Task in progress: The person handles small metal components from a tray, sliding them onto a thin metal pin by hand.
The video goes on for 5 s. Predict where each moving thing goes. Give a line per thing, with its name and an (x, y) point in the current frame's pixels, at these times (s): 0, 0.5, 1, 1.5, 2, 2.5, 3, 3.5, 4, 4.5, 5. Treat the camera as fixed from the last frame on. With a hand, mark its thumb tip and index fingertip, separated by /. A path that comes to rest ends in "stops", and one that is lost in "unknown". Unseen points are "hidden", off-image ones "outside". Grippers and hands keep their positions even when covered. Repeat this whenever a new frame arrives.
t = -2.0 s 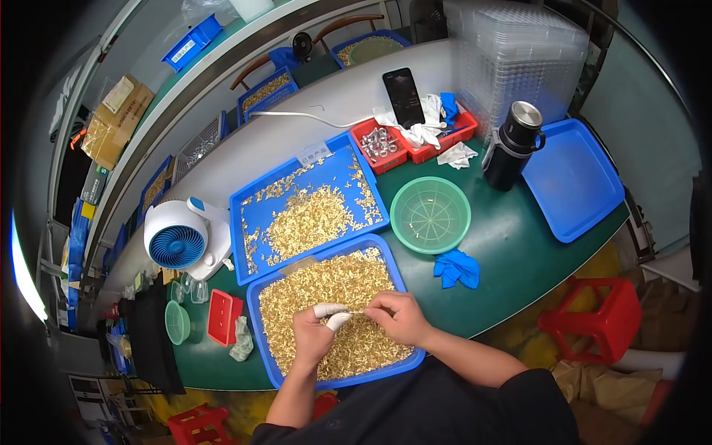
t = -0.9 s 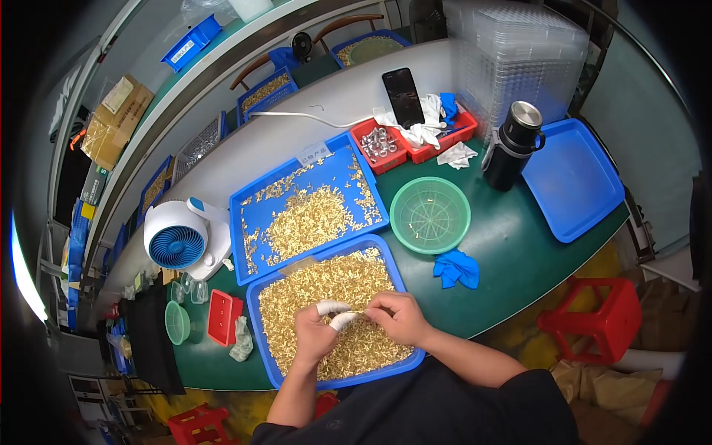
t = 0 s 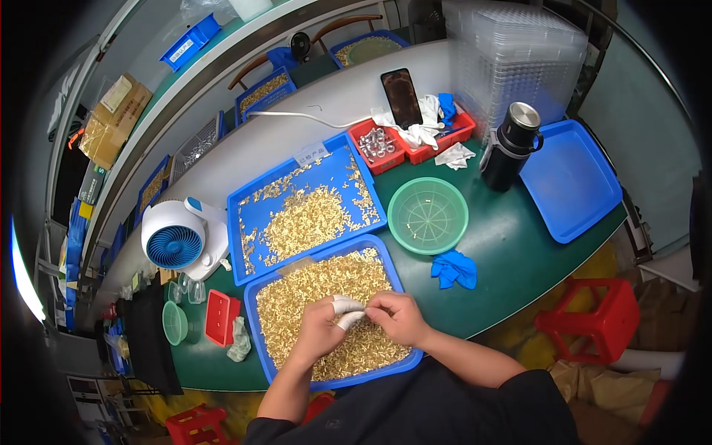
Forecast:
left hand: (362, 317)/(360, 304) (339, 296)/(338, 288) (265, 383)/(324, 391) (225, 442)/outside (222, 423)/outside (342, 328)/(340, 313) (340, 328)/(332, 317) (328, 312)/(329, 305) (338, 317)/(335, 311) (343, 318)/(341, 313) (345, 339)/(341, 323)

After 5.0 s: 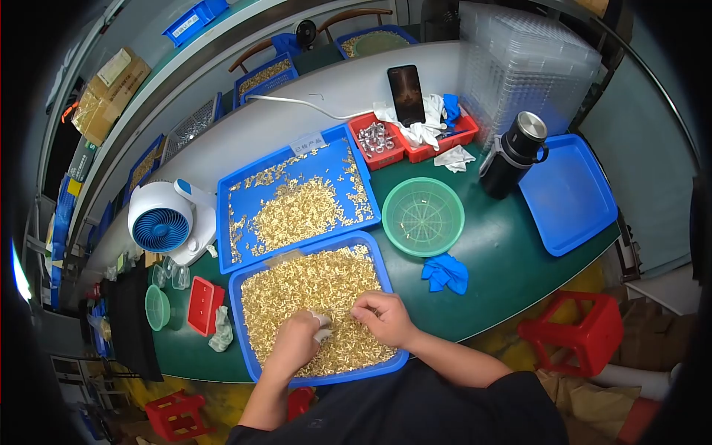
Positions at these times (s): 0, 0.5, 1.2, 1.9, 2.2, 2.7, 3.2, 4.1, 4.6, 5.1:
left hand: (331, 337)/(327, 320) (324, 310)/(323, 307) (328, 312)/(327, 305) (346, 318)/(338, 294) (332, 332)/(328, 320) (327, 315)/(323, 305) (343, 322)/(336, 309) (323, 308)/(321, 300) (327, 312)/(327, 306) (341, 318)/(334, 303)

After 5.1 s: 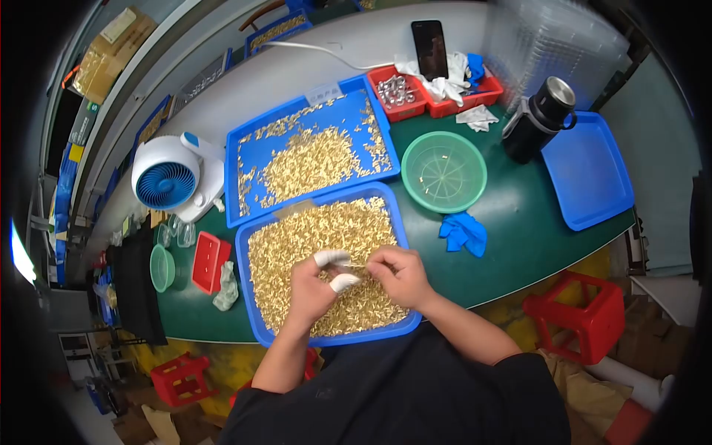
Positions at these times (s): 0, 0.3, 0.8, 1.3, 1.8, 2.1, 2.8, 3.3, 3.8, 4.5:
left hand: (353, 273)/(347, 257) (354, 273)/(349, 259) (333, 255)/(331, 245) (365, 273)/(366, 258) (351, 258)/(350, 252) (296, 200)/(276, 169) (338, 269)/(333, 263) (343, 268)/(341, 258) stops

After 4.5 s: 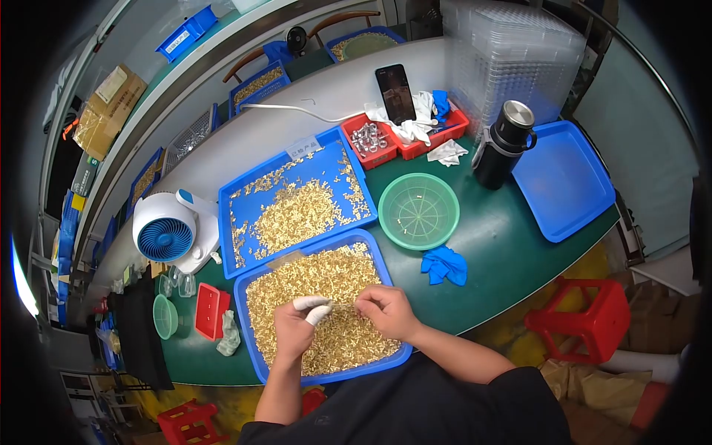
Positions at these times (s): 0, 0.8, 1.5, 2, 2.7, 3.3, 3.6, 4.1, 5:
left hand: (331, 309)/(328, 302) (329, 308)/(327, 305) (348, 317)/(339, 296) (331, 314)/(327, 309) (331, 311)/(331, 304) (338, 315)/(335, 309) (340, 317)/(333, 296) (338, 322)/(333, 313) (328, 310)/(329, 305)

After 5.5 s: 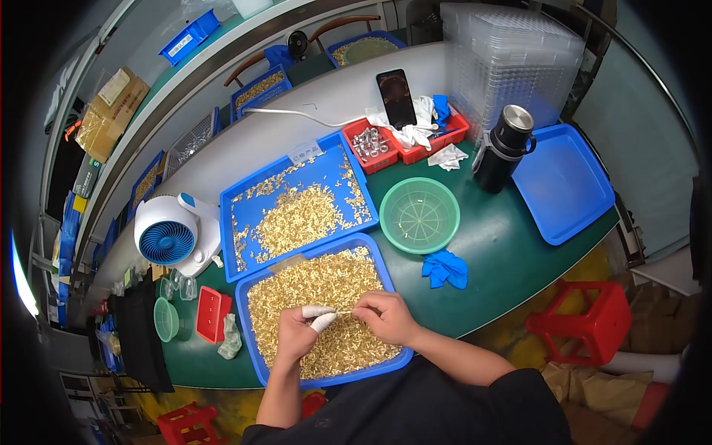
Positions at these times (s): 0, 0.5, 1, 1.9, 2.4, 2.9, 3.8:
left hand: (331, 317)/(331, 312) (341, 317)/(338, 309) (340, 312)/(337, 306) (333, 305)/(330, 300) (356, 320)/(354, 303) (351, 312)/(350, 307) (332, 333)/(329, 318)

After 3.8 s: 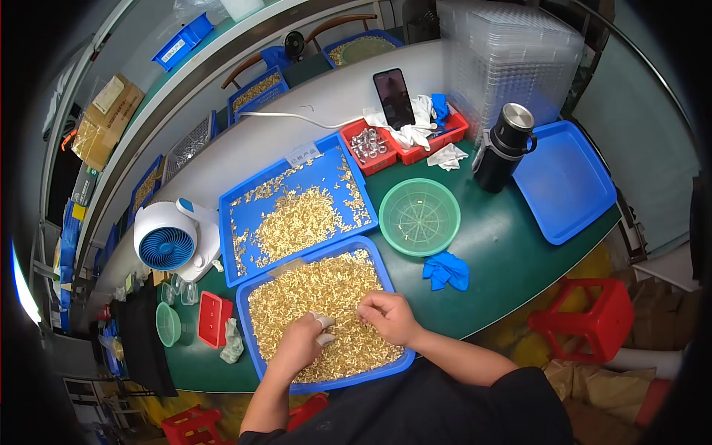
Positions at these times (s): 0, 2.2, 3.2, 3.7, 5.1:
left hand: (333, 337)/(330, 322) (334, 322)/(331, 316) (331, 315)/(331, 312) stops

